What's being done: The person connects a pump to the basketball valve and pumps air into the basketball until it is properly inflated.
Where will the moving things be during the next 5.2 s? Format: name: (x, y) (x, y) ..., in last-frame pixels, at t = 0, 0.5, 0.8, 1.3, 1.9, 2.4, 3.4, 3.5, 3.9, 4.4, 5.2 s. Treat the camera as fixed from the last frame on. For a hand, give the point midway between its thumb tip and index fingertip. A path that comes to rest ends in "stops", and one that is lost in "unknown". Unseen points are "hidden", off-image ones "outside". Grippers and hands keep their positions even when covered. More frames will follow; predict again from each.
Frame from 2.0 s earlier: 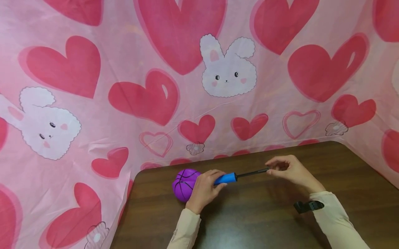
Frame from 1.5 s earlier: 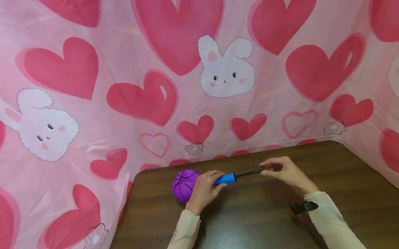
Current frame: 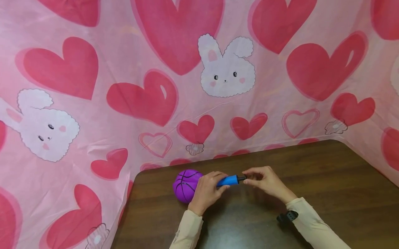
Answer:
right hand: (244, 180) (249, 178) (260, 173) (266, 170) (262, 170) (246, 177) (245, 179) (247, 178) (262, 172) (266, 170) (246, 179)

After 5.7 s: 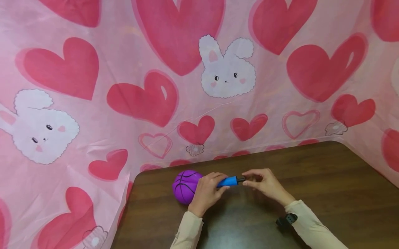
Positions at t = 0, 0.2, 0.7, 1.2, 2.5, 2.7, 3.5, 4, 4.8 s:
right hand: (243, 181) (244, 181) (250, 179) (266, 171) (242, 180) (242, 180) (252, 176) (266, 171) (257, 173)

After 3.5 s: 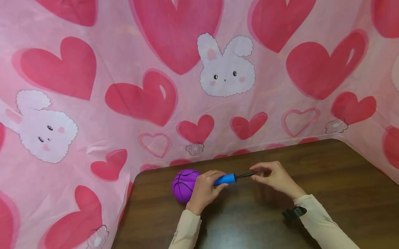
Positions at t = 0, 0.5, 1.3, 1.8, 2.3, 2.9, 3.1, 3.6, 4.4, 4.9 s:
right hand: (252, 176) (266, 170) (257, 173) (245, 179) (244, 180) (248, 178) (255, 175) (266, 171) (256, 174) (243, 180)

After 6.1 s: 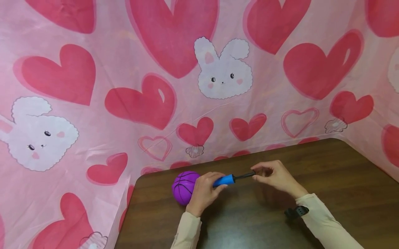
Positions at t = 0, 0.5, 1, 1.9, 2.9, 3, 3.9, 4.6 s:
right hand: (254, 176) (264, 170) (261, 171) (242, 181) (253, 175) (257, 173) (259, 170) (241, 180)

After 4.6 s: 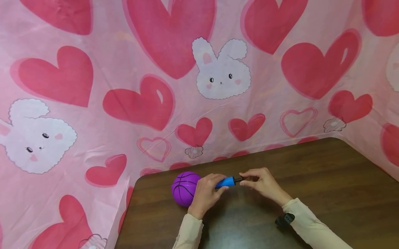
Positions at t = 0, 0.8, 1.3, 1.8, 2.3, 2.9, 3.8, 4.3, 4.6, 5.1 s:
right hand: (240, 181) (241, 182) (249, 178) (262, 171) (259, 171) (243, 178) (240, 181) (243, 182) (251, 176) (262, 171)

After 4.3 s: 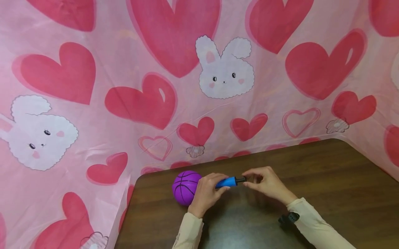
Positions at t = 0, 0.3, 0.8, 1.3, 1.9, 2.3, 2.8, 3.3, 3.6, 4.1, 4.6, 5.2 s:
right hand: (244, 182) (253, 177) (264, 171) (258, 173) (241, 182) (240, 182) (241, 182) (247, 178) (257, 171) (262, 169) (260, 169) (244, 178)

